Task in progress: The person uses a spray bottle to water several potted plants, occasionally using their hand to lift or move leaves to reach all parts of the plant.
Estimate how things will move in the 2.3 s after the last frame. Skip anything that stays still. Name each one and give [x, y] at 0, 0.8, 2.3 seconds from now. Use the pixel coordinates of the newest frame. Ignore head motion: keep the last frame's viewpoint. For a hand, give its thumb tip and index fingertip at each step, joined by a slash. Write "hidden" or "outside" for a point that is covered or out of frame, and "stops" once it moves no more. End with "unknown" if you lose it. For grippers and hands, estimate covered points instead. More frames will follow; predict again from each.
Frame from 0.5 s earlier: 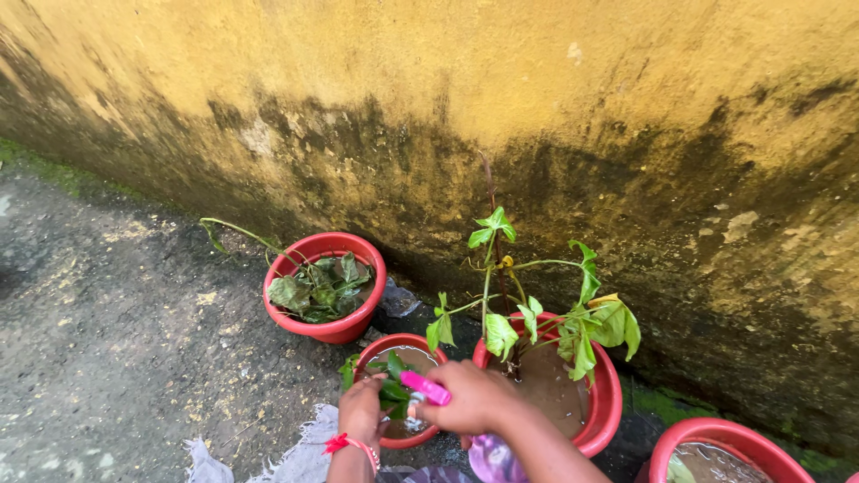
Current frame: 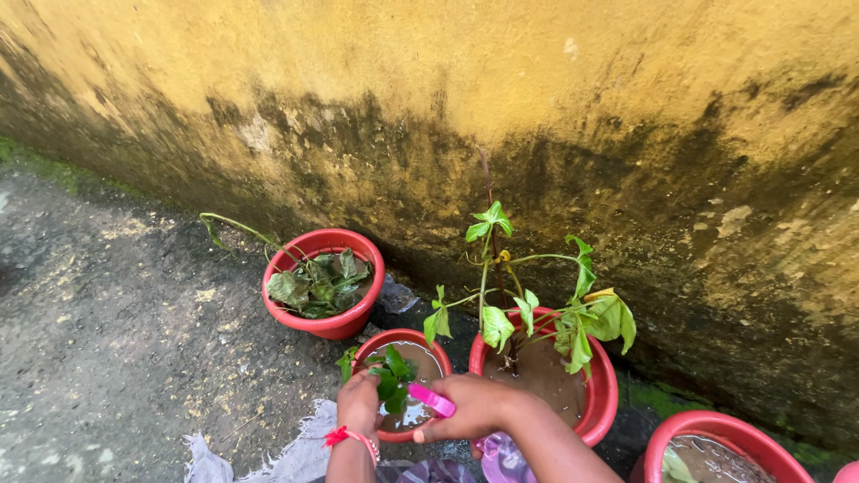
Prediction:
left hand: [374, 376]/[382, 369] [348, 360]/[374, 372] [359, 367]/[371, 367]
right hand: [420, 441]/[436, 418] [424, 413]/[440, 402] [416, 425]/[433, 413]

